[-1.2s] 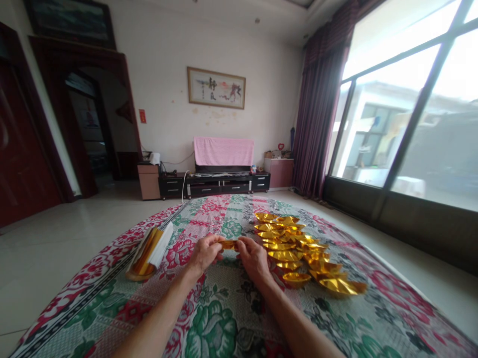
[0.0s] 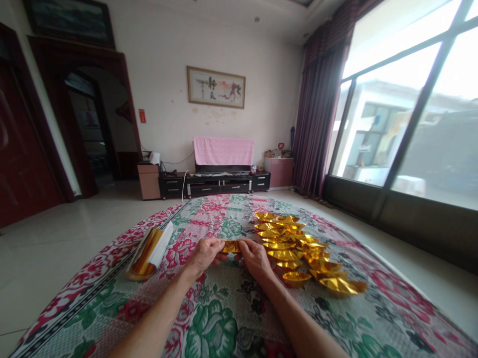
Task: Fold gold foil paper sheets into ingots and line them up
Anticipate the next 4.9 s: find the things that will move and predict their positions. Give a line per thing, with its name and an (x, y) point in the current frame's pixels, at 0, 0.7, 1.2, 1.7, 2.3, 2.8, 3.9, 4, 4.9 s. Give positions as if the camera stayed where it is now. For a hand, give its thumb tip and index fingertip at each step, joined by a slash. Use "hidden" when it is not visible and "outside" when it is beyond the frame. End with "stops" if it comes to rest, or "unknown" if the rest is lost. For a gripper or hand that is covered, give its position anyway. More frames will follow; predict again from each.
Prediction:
left hand: (225, 243)/(228, 241) (226, 243)/(228, 244) (226, 243)/(229, 246) (226, 244)/(229, 248) stops

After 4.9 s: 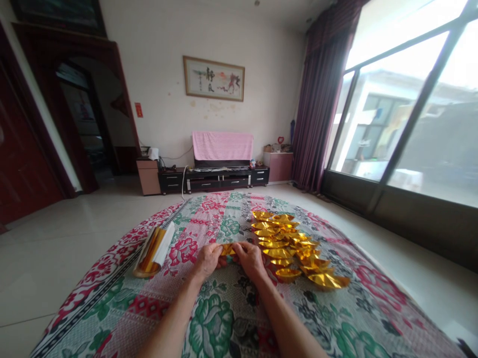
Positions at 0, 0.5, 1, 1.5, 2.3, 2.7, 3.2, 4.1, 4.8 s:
folded gold foil paper: (228, 249) (228, 249) (228, 248) (230, 250) (229, 249) (226, 248) (224, 247) (233, 240) (228, 246)
left hand: (223, 247)/(227, 249) (223, 246)/(227, 250) (224, 246)/(227, 252) (225, 248)/(228, 250) (225, 248)/(227, 252) (221, 244)/(221, 240) (218, 242)/(219, 231) (226, 247)/(231, 240) (221, 244)/(224, 242)

